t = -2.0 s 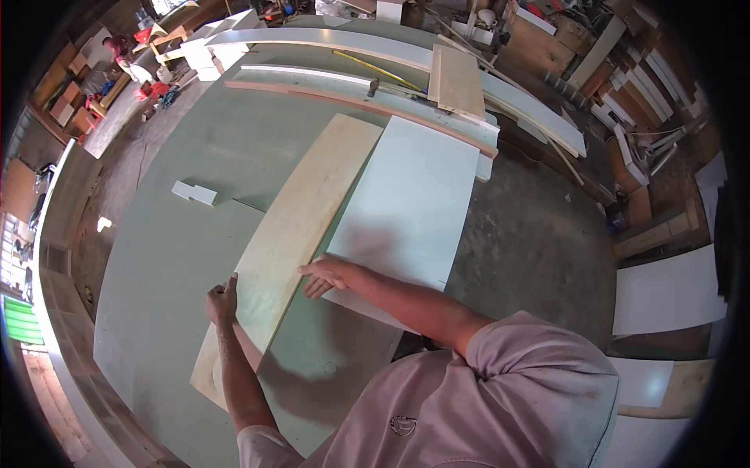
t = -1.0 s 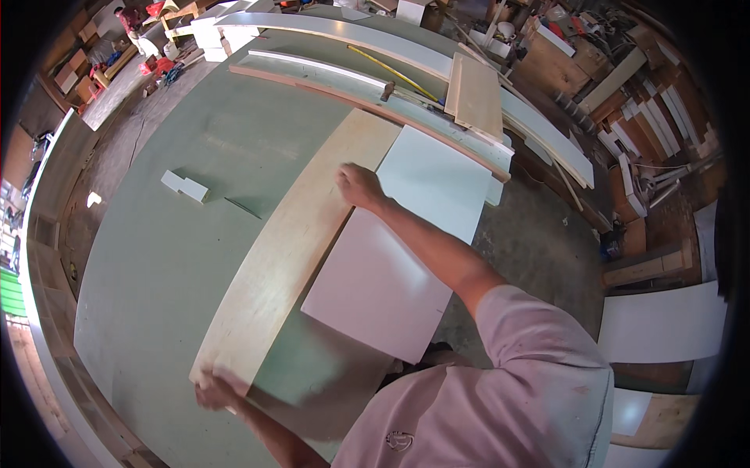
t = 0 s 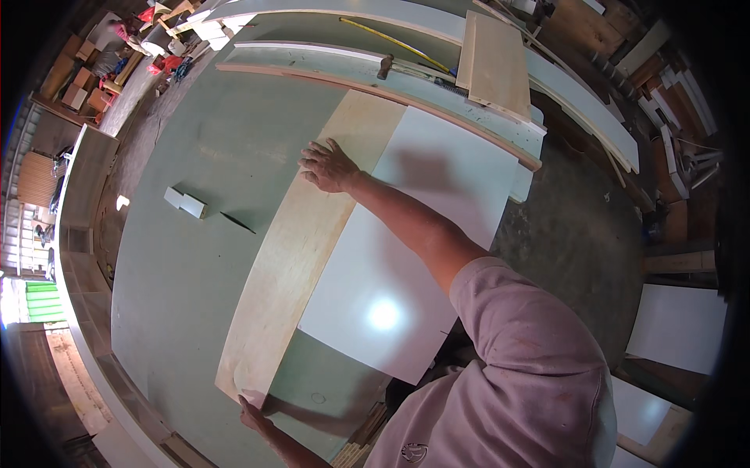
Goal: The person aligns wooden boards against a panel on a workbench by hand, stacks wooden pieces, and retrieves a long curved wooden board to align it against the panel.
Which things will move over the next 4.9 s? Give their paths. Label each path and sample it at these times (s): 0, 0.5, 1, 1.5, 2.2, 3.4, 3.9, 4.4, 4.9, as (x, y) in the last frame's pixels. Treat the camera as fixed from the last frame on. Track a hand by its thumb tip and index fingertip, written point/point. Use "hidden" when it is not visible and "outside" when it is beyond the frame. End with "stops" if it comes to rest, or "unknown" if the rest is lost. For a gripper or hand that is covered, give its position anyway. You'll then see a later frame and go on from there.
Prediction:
long plywood board: (302, 232) (304, 230) (291, 243) (291, 226) (303, 249) (295, 243) (284, 225) (283, 222) (268, 231)
white laminated panel: (410, 238) (410, 238) (410, 238) (402, 240) (407, 238) (411, 241) (401, 233) (397, 228) (382, 229)
left hand: (239, 393)/(251, 398) (237, 389)/(249, 395) (234, 388)/(244, 393) (231, 381)/(240, 379) (346, 250)/(320, 238) (320, 171)/(288, 184) (306, 166)/(277, 181) (300, 163)/(273, 178) (298, 163)/(271, 176)
right hand: (304, 174)/(303, 157) (306, 172)/(303, 155) (439, 268)/(436, 258) (438, 278)/(437, 263) (433, 281)/(435, 266) (437, 282)/(434, 269) (419, 275)/(417, 263) (414, 270)/(412, 259) (406, 264)/(404, 255)

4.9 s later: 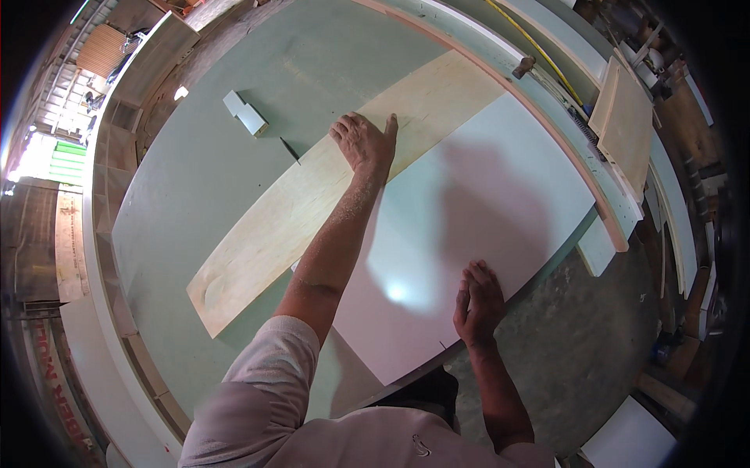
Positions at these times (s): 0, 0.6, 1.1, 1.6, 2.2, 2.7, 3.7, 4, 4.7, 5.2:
long plywood board: (328, 175) (315, 157) (293, 139) (293, 130) (295, 131) (371, 83) (416, 125) (422, 130) (607, 124) (619, 122)
white laminated panel: (451, 228) (437, 209) (427, 195) (420, 204) (425, 205) (453, 180) (480, 236) (487, 240) (466, 268) (466, 268)
left hand: (393, 117)/(356, 118) (377, 101)/(343, 105) (363, 86)/(325, 89) (353, 82)/(319, 84) (357, 81)/(325, 84) (358, 90)/(325, 95) (395, 131)/(353, 123) (386, 117)/(344, 135) (513, 255)/(498, 231) (225, 310)/(237, 315)
right hand: (466, 281)/(467, 269) (447, 259)/(450, 247) (430, 238)/(434, 227) (427, 232)/(432, 223) (430, 229)/(433, 221) (430, 235)/(435, 226) (471, 295)/(474, 286) (473, 293)/(480, 282) (606, 173)/(599, 164) (528, 161)/(526, 157)

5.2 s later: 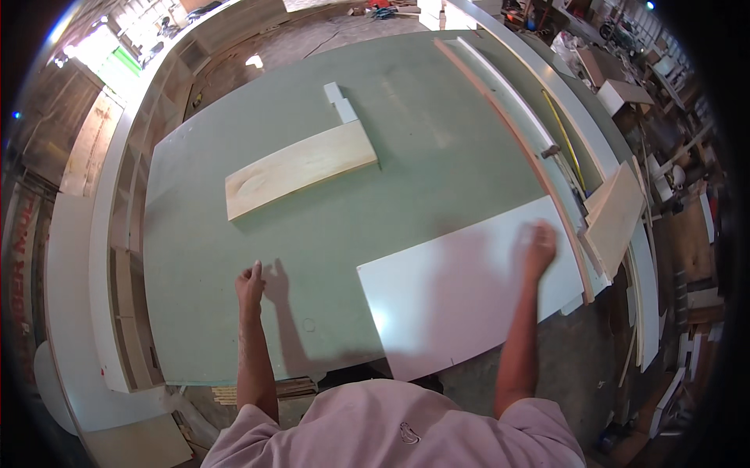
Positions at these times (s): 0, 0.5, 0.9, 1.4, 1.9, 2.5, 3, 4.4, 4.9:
short plywood board with knot: (301, 168) (304, 170) (289, 201) (276, 226) (401, 231) (457, 186) (455, 188) (462, 197) (459, 199)
left hand: (260, 257)/(265, 267) (273, 165)/(255, 158) (250, 204)/(236, 193) (220, 261)/(215, 271) (307, 253)/(307, 251) (392, 218)/(382, 210) (388, 217)/(379, 207) (391, 226)/(389, 233) (342, 271)/(328, 270)
right hand: (539, 223)/(538, 222) (335, 292)/(337, 290) (329, 268)/(337, 262) (339, 209)/(355, 196) (497, 223)/(510, 213) (513, 184)/(525, 185) (508, 188)/(513, 192) (480, 166)/(483, 155) (481, 166)/(484, 155)

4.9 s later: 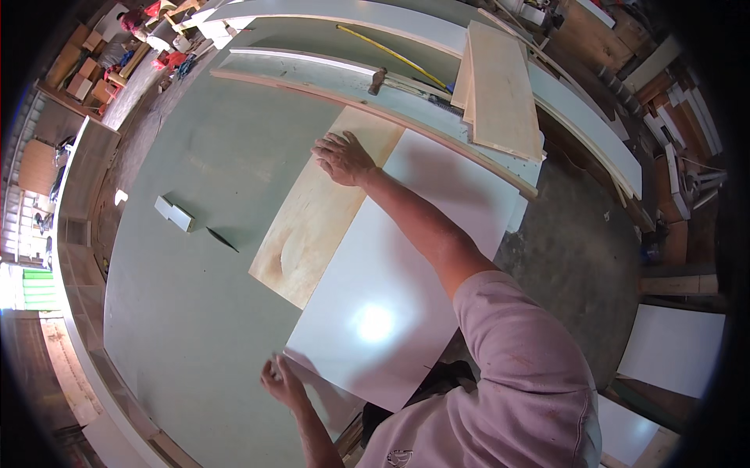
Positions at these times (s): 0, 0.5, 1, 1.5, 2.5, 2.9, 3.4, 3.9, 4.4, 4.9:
white laminated panel: (404, 263) (406, 260) (402, 273) (408, 265) (401, 264) (402, 267) (407, 268) (399, 268) (393, 262) (380, 254)
short plywood board with knot: (325, 206) (325, 202) (325, 202) (324, 197) (326, 199) (323, 200) (324, 197) (322, 196) (311, 190) (302, 190)
left hand: (281, 354)/(274, 359) (314, 359)/(313, 370) (319, 355)/(315, 367) (314, 204)/(290, 203) (305, 256)/(299, 250) (309, 254)/(299, 247) (314, 187)/(291, 190) (316, 182)/(290, 189) (307, 176)/(282, 182) (293, 169)/(270, 176)
right hand: (319, 159)/(315, 145) (416, 238)/(417, 231) (413, 336)/(413, 320) (412, 331)/(414, 315) (413, 333)/(416, 318) (414, 332)/(416, 317) (413, 333)/(416, 316) (414, 332)/(418, 315) (402, 323)/(404, 307) (387, 310)/(388, 298)

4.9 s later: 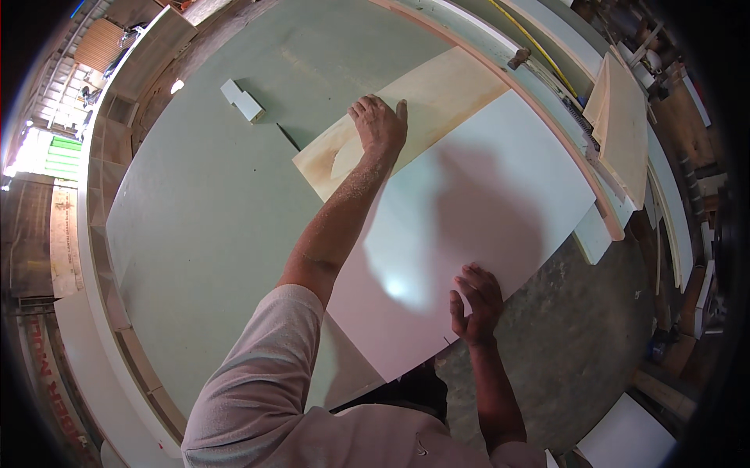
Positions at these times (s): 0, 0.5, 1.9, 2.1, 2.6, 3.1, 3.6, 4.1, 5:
white laminated panel: (455, 228) (444, 215) (407, 196) (405, 193) (404, 191) (404, 190) (407, 170) (447, 190) (478, 242)
short plywood board with knot: (401, 126) (390, 116) (323, 105) (321, 104) (320, 100) (322, 96) (344, 65) (393, 91) (449, 171)
left hand: (403, 100)/(372, 98) (393, 93)/(363, 91) (349, 65)/(327, 76) (348, 65)/(327, 77) (345, 62)/(324, 70) (346, 61)/(323, 71) (327, 64)/(321, 57) (371, 93)/(340, 90) (428, 152)/(407, 147)
right hand: (454, 290)/(460, 278) (450, 271)/(449, 264) (404, 221)/(412, 222) (403, 218)/(411, 218) (405, 214)/(410, 214) (402, 213)/(409, 212) (389, 203)/(397, 203) (435, 258)/(440, 255) (494, 313)/(492, 306)

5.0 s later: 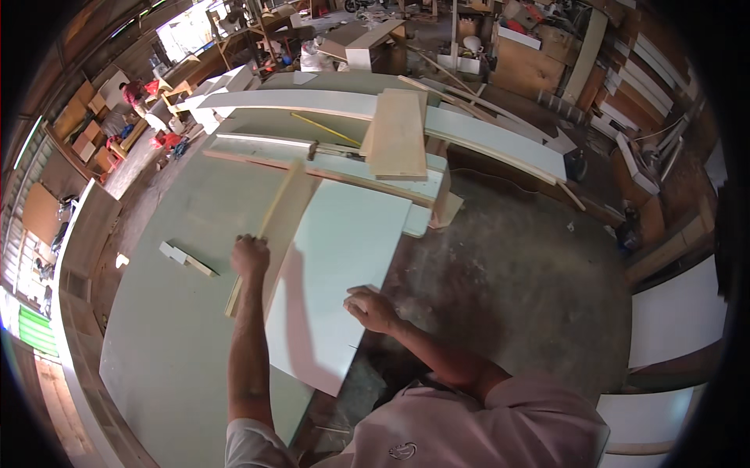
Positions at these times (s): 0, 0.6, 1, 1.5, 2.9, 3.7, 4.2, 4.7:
white laminated panel: (334, 275) (318, 276) stops
short plywood board with knot: (270, 240) (380, 196) (396, 150) (396, 146) (402, 136) (412, 185) (415, 351) (306, 450)
stack of plywood boards: (393, 132) (393, 132) (393, 132) (393, 132) (401, 135) (397, 185) (397, 360) (294, 456)
left hand: (262, 238)/(254, 241) (348, 194)/(351, 207) (372, 143)/(360, 148) (373, 181)/(351, 202) (386, 155)/(374, 167) (411, 254)/(387, 265) (457, 453)/(433, 453) outside
right hand: (351, 305)/(351, 302) (405, 203)/(406, 197) (412, 156)/(412, 154) (421, 120)/(425, 125) (412, 99)/(413, 108) (406, 119)/(386, 114) (384, 266)/(343, 266) (266, 375)/(239, 368)

